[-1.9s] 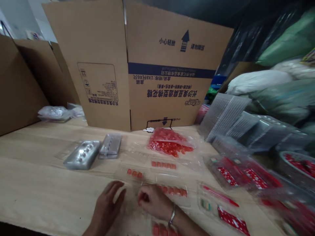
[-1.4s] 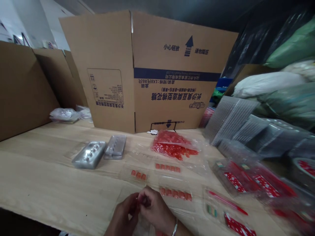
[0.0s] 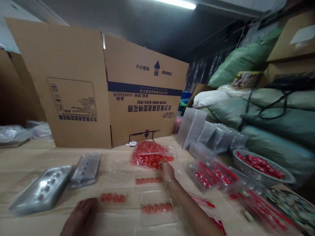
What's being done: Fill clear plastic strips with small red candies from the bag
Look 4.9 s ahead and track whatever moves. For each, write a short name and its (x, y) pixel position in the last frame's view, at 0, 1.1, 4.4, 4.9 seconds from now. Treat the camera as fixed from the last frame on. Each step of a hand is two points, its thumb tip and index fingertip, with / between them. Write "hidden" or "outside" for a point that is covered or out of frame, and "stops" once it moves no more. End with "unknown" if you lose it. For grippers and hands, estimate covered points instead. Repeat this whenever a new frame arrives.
left hand: (93, 206)/(97, 201) (108, 223)/(101, 227) unknown
right hand: (159, 168)/(156, 168) outside/(112, 233) unknown

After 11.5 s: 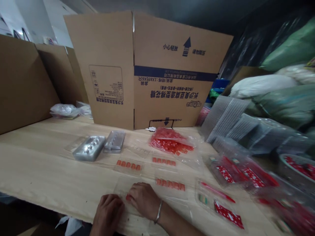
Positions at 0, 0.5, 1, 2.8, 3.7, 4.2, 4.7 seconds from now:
clear plastic candy strip: (128, 166) (128, 166) (128, 166) (128, 166) (128, 166) (130, 165) (133, 155)
clear plastic candy strip: (129, 195) (129, 195) (129, 195) (129, 195) (129, 195) (129, 195) (139, 184)
right hand: (130, 197)/(131, 198) (161, 162)/(158, 162) (164, 161)/(162, 159) (160, 166)/(158, 164) (125, 205)/(120, 201) (142, 171)/(139, 172) (145, 153)/(145, 153)

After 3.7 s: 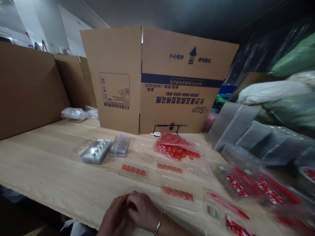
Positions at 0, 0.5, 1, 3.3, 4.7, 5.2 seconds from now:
clear plastic candy strip: (134, 171) (135, 170) (138, 160) (143, 149) stops
clear plastic candy strip: (144, 204) (144, 204) (142, 191) (141, 176) stops
handful of small red candies: hidden hidden hidden (174, 178) (161, 224) (155, 232)
left hand: (126, 212)/(132, 197) (130, 211)/(133, 201) (132, 200)/(135, 189) (175, 180)/(171, 177) unknown
right hand: (130, 212)/(126, 208) (148, 177)/(144, 178) (150, 158)/(150, 158) (178, 184)/(178, 179) (170, 229)/(167, 229) outside

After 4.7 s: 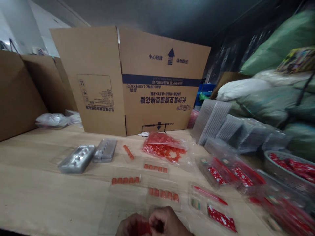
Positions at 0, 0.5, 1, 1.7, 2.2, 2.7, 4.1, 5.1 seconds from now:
handful of small red candies: (145, 227) outside (116, 232) (114, 231) (125, 229) (126, 233) (120, 232) hidden
right hand: (153, 232)/(150, 232) outside (142, 231)/(139, 229) (134, 222)/(132, 222) (134, 235)/(129, 233) outside/(128, 233) outside/(122, 235) (119, 217)/(120, 216)

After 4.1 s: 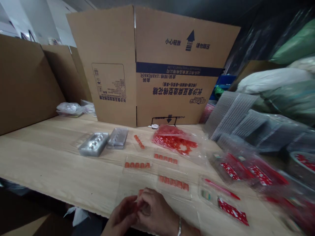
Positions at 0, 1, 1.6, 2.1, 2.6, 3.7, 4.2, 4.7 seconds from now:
few small red candies: hidden hidden hidden hidden hidden hidden (158, 180) (142, 191)
left hand: (137, 212)/(140, 202) (126, 201)/(127, 202) (131, 203)/(132, 196) unknown
right hand: (139, 217)/(137, 211) (133, 196)/(134, 196) (136, 197)/(137, 193) (140, 218)/(137, 216) (138, 214)/(135, 212) unknown

